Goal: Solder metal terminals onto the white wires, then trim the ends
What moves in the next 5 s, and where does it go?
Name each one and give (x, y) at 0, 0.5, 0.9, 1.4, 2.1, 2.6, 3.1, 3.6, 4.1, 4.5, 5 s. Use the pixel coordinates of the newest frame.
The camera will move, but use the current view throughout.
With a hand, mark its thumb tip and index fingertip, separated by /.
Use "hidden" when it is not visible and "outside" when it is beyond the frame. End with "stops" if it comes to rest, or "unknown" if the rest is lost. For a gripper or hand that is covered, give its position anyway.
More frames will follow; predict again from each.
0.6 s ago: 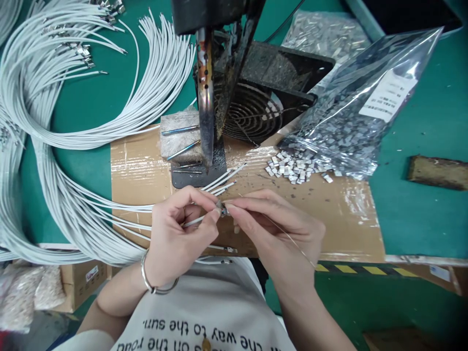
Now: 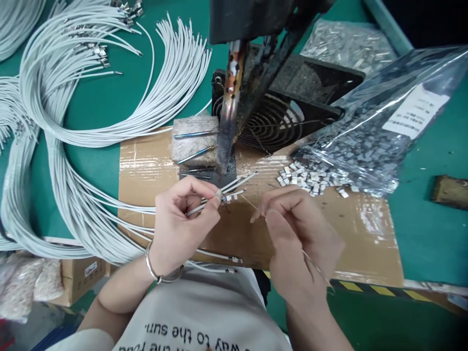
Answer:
thin solder wire: (304, 253) (284, 235) (286, 228) (285, 227) (282, 226) (282, 229) (281, 226) stops
white wire: (197, 208) (191, 198) (191, 195) (191, 194) (191, 195) (191, 195) stops
small metal terminal: (230, 198) (221, 185) (223, 180) (223, 179) (223, 180) (222, 180) (223, 180) (223, 182) stops
left hand: (222, 203)/(215, 208) (216, 190)/(211, 193) (218, 185)/(210, 190) (218, 186)/(210, 189) (217, 186)/(211, 189) (215, 186)/(211, 190) (217, 187)/(213, 190) (216, 187)/(212, 192) (218, 189)/(213, 192) stops
right hand: (269, 206)/(268, 228) (239, 201)/(249, 211) (243, 192)/(251, 205) (243, 193)/(250, 205) (241, 193)/(248, 205) (240, 196)/(247, 207) (240, 195)/(247, 206) stops

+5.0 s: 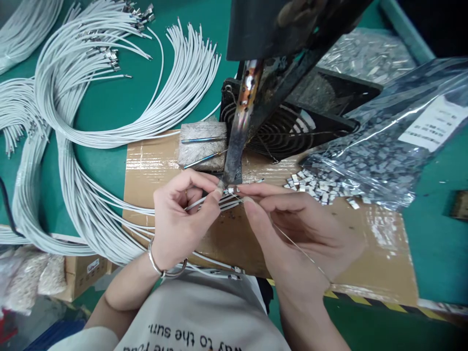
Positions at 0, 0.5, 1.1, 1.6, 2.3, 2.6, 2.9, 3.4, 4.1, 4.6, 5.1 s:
thin solder wire: (287, 238) (285, 239) (286, 240) (283, 237) (283, 238) (295, 238) (293, 261) (289, 306) (294, 315) (299, 319) (293, 306)
white wire: (195, 204) (195, 204) (196, 203) (195, 203) (195, 203) (197, 204) (200, 218) (193, 270) (222, 274) stops
small metal terminal: (230, 191) (230, 191) (228, 191) (229, 189) (227, 189) (229, 192) (233, 205) (231, 243) (226, 252) stops
left hand: (225, 195)/(220, 200) (224, 193)/(220, 200) (225, 194)/(219, 199) (222, 191)/(219, 198) (223, 195)/(219, 198) (224, 197)/(219, 200) (227, 212)/(220, 217) (233, 261)/(220, 263) (231, 286)/(220, 280) stops
right hand: (246, 201)/(252, 212) (244, 202)/(249, 213) (244, 203)/(248, 213) (245, 199)/(248, 212) (248, 199)/(249, 213) (263, 204)/(268, 214) unknown

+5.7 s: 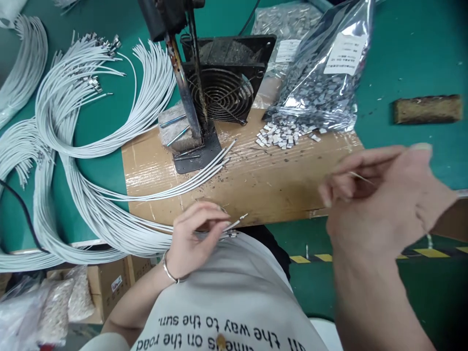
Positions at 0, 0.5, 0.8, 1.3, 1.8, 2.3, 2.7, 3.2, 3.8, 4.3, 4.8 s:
thin solder wire: (369, 182) (365, 191) (336, 184) (351, 190) (300, 194) (253, 209) (257, 212) (258, 207) (260, 202) (247, 207) (256, 193)
white wire: hidden (162, 198) (208, 214) (152, 212) (144, 211) (144, 211) (144, 211) (188, 205) (194, 206) (145, 201) (190, 193)
small metal terminal: hidden hidden hidden (287, 153) (249, 167) (204, 191) (208, 193) (210, 202) (215, 190) (209, 186) (210, 183)
left hand: (224, 218)/(228, 216) (196, 188)/(201, 187) (217, 212)/(222, 212) (218, 202)/(224, 201) (201, 191)/(198, 196) (202, 191)/(200, 201) (207, 195)/(202, 199) (207, 202)/(202, 209) (211, 194)/(208, 201) (206, 186)/(205, 192) (206, 187)/(206, 188)
right hand: (414, 136)/(329, 172) (300, 148)/(293, 149) (284, 151)/(283, 145) (287, 155)/(288, 153) (250, 170)/(248, 167) (209, 193)/(200, 193) (213, 195)/(202, 193) (212, 202)/(213, 211) (214, 193)/(216, 199) (214, 192)/(205, 188) (214, 187)/(208, 183)

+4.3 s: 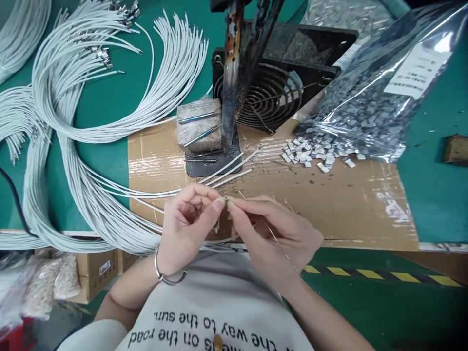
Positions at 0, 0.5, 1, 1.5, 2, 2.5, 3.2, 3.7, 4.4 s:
thin solder wire: (273, 235) (286, 221) (299, 220) (286, 225) (283, 239) (293, 243) (298, 219) (295, 220) (308, 226)
white wire: (152, 207) (203, 204) (203, 204) (202, 202) (204, 205) (204, 204) (208, 204) (207, 202) (200, 188)
small metal terminal: (227, 200) (228, 197) (229, 196) (228, 196) (229, 198) (228, 197) (236, 199) (235, 198) (230, 179)
left hand: (223, 199)/(221, 206) (221, 199)/(223, 202) (221, 200)/(222, 203) (222, 197)/(221, 200) (225, 201)/(222, 203) (225, 200)/(221, 202) (230, 202)/(229, 205) (229, 198)/(228, 203) (221, 182)/(219, 186)
right hand: (231, 207)/(225, 204) (232, 202)/(227, 198) (244, 194)/(240, 194) (238, 201)/(232, 200) (239, 207)/(233, 197) (250, 203)/(244, 199) (241, 194)/(238, 194) (239, 194)/(237, 190) (276, 183)/(270, 188)

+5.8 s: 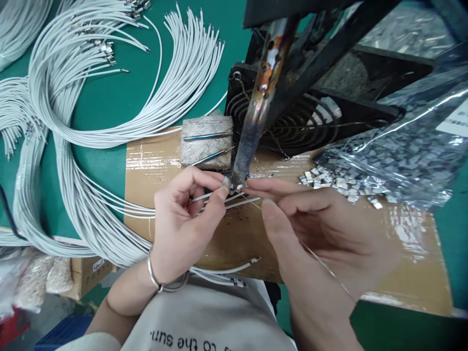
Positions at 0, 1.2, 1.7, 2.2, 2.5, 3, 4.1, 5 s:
right hand: (263, 202)/(270, 219) (257, 204)/(267, 219) (257, 204)/(265, 217) (255, 205)/(264, 215) (254, 203)/(262, 216) (255, 199)/(264, 216) (257, 198)/(262, 214) (249, 200)/(250, 209)

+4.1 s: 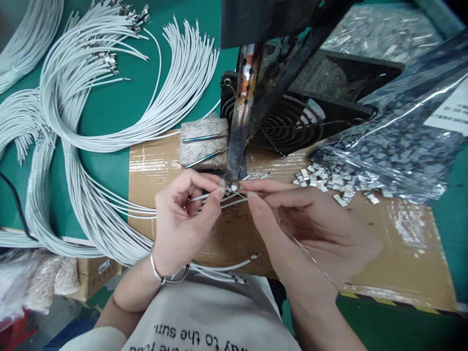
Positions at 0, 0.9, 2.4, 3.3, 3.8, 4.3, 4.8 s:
thin solder wire: (297, 243) (296, 244) (395, 253) (303, 272) (295, 271) (299, 265) (282, 270)
white wire: (199, 198) (198, 198) (219, 232) hidden hidden hidden hidden
white wire: (235, 203) (235, 203) (225, 213) (219, 229) (151, 244) (204, 249) (150, 239)
small metal terminal: (234, 187) (233, 189) (241, 230) hidden hidden hidden hidden
small metal terminal: hidden hidden hidden (241, 225) (232, 232) (238, 236) (230, 225)
left hand: (223, 190)/(222, 197) (223, 190)/(222, 198) (204, 218)/(211, 219) (224, 223)/(222, 232) (233, 229)/(219, 239) (232, 230)/(226, 242) (232, 221)/(225, 225)
right hand: (251, 195)/(256, 208) (245, 197)/(246, 205) (314, 188)/(311, 186) (246, 223)/(240, 222) (236, 234)/(228, 231) (239, 235)/(237, 244) (237, 232)/(226, 227)

